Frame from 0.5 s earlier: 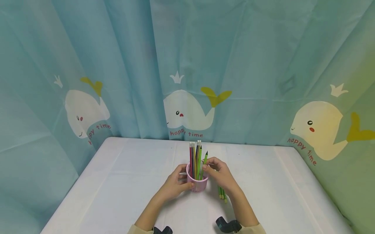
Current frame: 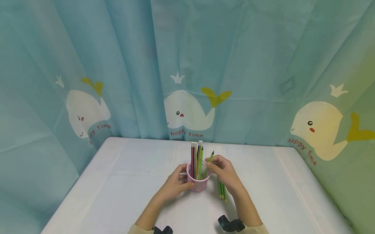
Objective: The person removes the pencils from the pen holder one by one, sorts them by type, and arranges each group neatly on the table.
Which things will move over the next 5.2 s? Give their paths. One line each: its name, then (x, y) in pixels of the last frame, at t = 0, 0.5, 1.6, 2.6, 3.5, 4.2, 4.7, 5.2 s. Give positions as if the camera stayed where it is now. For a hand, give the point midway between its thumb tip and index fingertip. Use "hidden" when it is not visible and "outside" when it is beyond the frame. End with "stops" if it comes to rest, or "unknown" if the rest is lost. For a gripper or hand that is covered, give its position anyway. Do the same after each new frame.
green pencil: (208, 166) (214, 162) (228, 157) (230, 167) (229, 173) (228, 178) (225, 180) (224, 181)
right hand: (208, 164) (214, 158) (229, 150) (230, 157) (228, 163) (226, 169) (226, 169) (218, 161)

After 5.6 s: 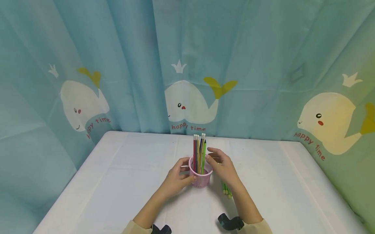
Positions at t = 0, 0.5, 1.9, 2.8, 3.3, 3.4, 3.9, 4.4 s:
green pencil: (204, 157) (205, 157) (212, 156) (222, 150) (230, 148) (232, 147) (238, 151) (237, 161)
right hand: (207, 153) (203, 155) (214, 150) (225, 144) (236, 140) (238, 140) (241, 142) (237, 150)

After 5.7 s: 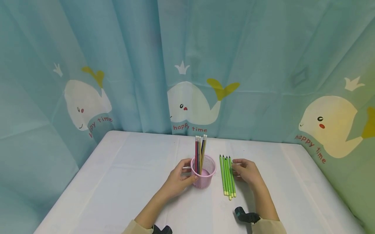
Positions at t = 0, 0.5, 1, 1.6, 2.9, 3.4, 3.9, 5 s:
red striped pencil: (196, 155) (196, 155) (196, 155) (196, 155) (195, 154) (189, 152) (180, 146) (178, 156)
left hand: (196, 169) (196, 169) (191, 163) (192, 159) (196, 153) (189, 149) (180, 144) (179, 149)
right hand: (233, 163) (231, 158) (212, 162) (206, 166) stops

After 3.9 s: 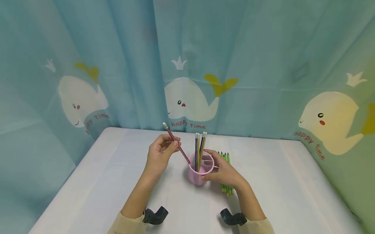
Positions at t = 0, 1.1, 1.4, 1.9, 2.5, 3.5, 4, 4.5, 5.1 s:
red striped pencil: (177, 144) (175, 154) (175, 157) (173, 163) (171, 170) (175, 174) stops
left hand: (177, 142) (176, 147) (177, 149) (175, 155) (173, 161) (175, 164) (182, 156) (195, 160) (199, 162)

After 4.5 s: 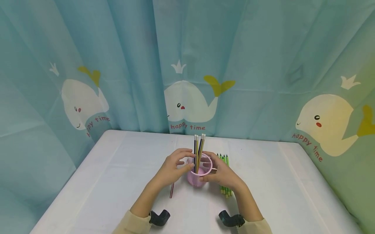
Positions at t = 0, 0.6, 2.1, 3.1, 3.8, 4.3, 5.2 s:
dark blue striped pencil: (195, 155) (195, 155) (186, 151) (182, 151) (173, 146) (164, 146) (164, 158)
left hand: (195, 161) (198, 163) (187, 153) (179, 146) (172, 140) (162, 138) (164, 146)

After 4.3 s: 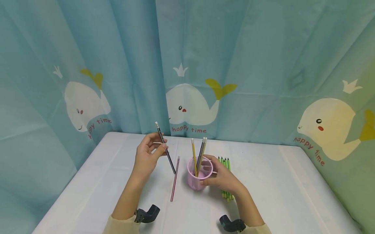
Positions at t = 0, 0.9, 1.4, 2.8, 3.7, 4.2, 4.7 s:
dark blue striped pencil: (166, 148) (165, 160) (167, 170) (169, 178) (174, 180) stops
left hand: (164, 141) (166, 149) (169, 158) (172, 167) (185, 158) (199, 165) (196, 162)

